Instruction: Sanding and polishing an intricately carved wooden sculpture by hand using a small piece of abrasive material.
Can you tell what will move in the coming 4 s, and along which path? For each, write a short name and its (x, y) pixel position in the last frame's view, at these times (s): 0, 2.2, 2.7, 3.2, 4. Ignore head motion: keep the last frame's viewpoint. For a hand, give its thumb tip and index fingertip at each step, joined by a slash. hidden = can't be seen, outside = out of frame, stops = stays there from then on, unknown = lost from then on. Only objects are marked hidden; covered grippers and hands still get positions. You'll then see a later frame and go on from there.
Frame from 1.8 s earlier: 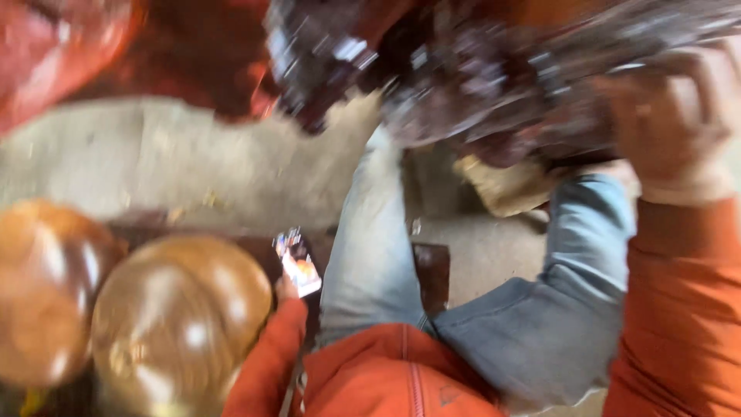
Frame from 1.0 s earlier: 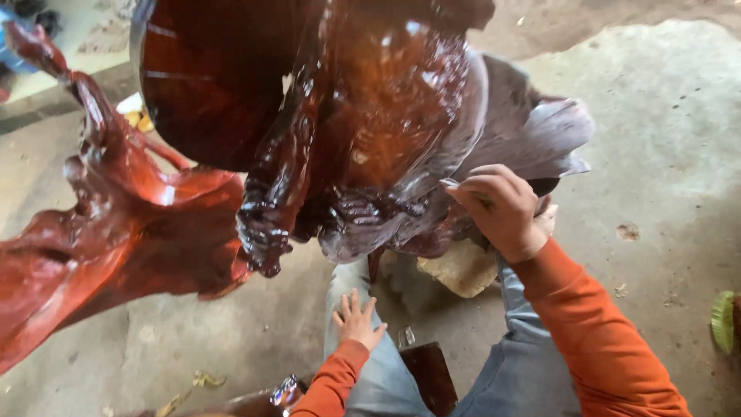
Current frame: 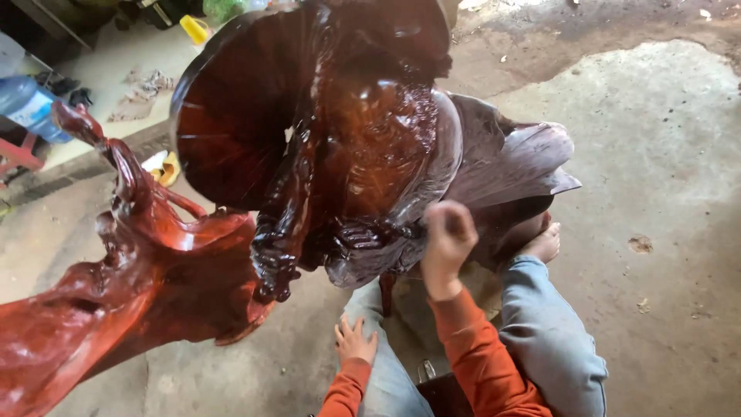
small folded piece of sandpaper: hidden (431, 197) (421, 192) (416, 196) (438, 208)
right hand: (433, 208)/(437, 208) (449, 198)/(431, 197) (441, 201)/(422, 191) (425, 202)/(416, 197) (453, 210)/(421, 193)

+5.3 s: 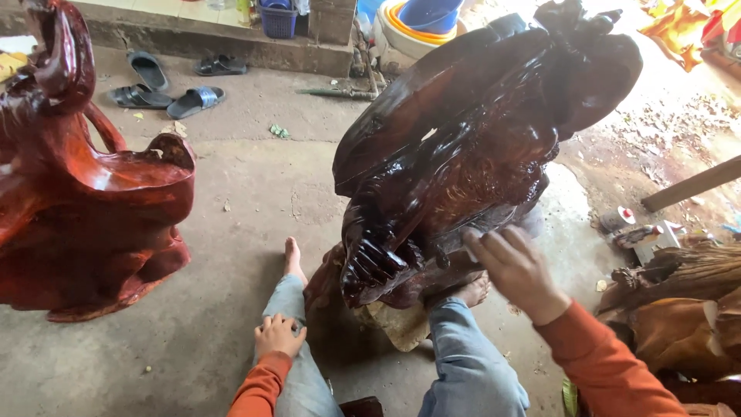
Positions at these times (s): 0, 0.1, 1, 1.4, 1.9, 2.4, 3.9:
small folded piece of sandpaper: (469, 235) (488, 222) (496, 212) (506, 207) (503, 212) (496, 213) (504, 206)
right hand: (478, 235)/(474, 226) (488, 232)/(480, 217) (500, 216)/(490, 203) (514, 210)/(502, 200) (507, 213)/(505, 207) (500, 211)/(495, 206) (500, 203)/(499, 206)

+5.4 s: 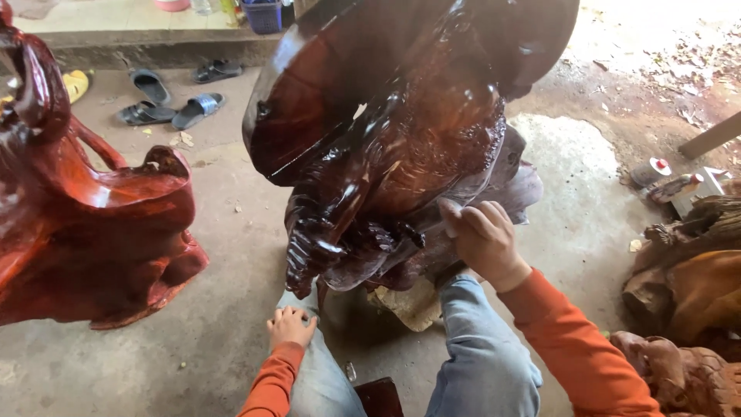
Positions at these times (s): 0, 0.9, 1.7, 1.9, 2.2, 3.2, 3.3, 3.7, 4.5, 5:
small folded piece of sandpaper: (446, 210) (503, 202) (475, 190) (498, 202) (495, 206) (475, 213) (481, 213) (484, 209) (474, 213) (474, 210)
right hand: (452, 210)/(447, 204) (496, 206)/(496, 196) (472, 193)/(482, 190) (487, 199)/(496, 196) (484, 201)/(490, 201) (474, 210)/(465, 203) (480, 212)/(468, 203) (485, 212)/(470, 198) (485, 216)/(469, 201) (483, 215)/(466, 202)

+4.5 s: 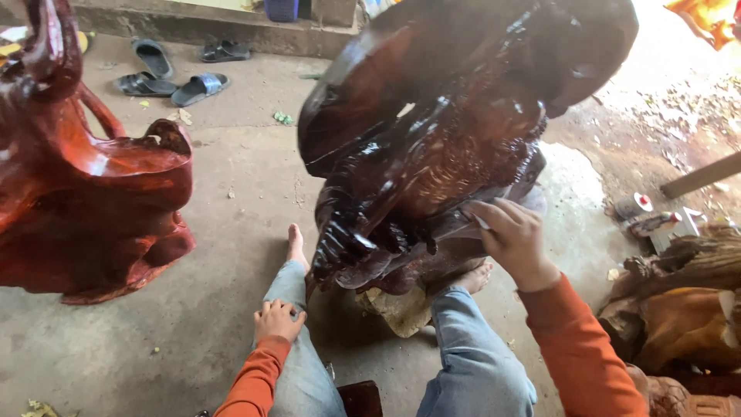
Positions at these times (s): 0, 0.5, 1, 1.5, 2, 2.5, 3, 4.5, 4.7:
small folded piece of sandpaper: (477, 218) (477, 214) (499, 224) (492, 219) (482, 220) (490, 224) (486, 226) (483, 229) (468, 227)
right hand: (486, 222)/(474, 206) (485, 221)/(471, 206) (485, 219)/(487, 212) (484, 215)/(494, 213) (483, 217)/(489, 213) (483, 215)/(485, 217) (479, 220)/(484, 219) (475, 221)/(483, 220) (465, 221)/(474, 219)

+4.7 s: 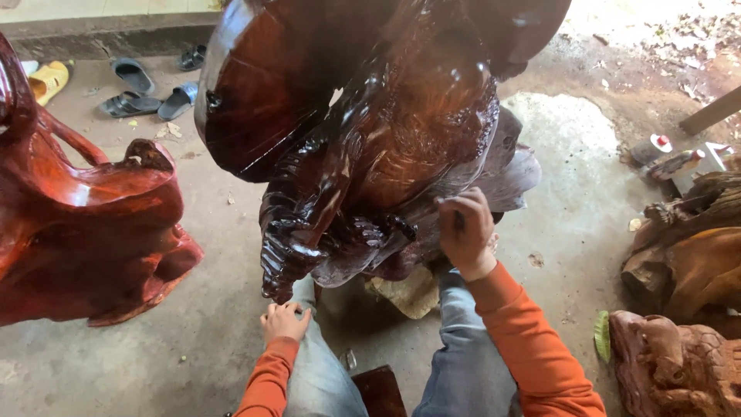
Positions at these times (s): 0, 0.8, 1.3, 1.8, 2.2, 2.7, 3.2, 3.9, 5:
small folded piece of sandpaper: (448, 210) (451, 205) (464, 206) (483, 192) (477, 176) (478, 168) (480, 171) (482, 170) (440, 202)
right hand: (446, 203)/(451, 201) (444, 198)/(452, 199) (451, 199)/(458, 201) (467, 182)/(475, 186) (461, 166)/(473, 172) (465, 161)/(477, 167) (469, 157)/(479, 158) (469, 153)/(478, 158) (440, 200)/(447, 203)

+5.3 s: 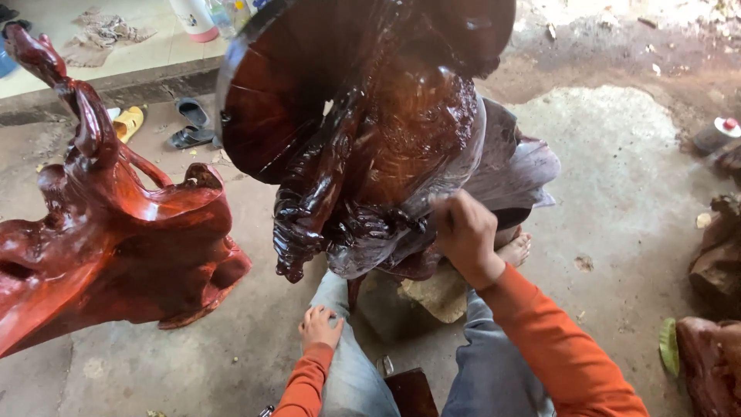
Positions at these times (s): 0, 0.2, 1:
small folded piece of sandpaper: (438, 206) (455, 207) (439, 203)
right hand: (438, 205)/(446, 212) (454, 207)/(452, 202) (440, 211)/(435, 206)

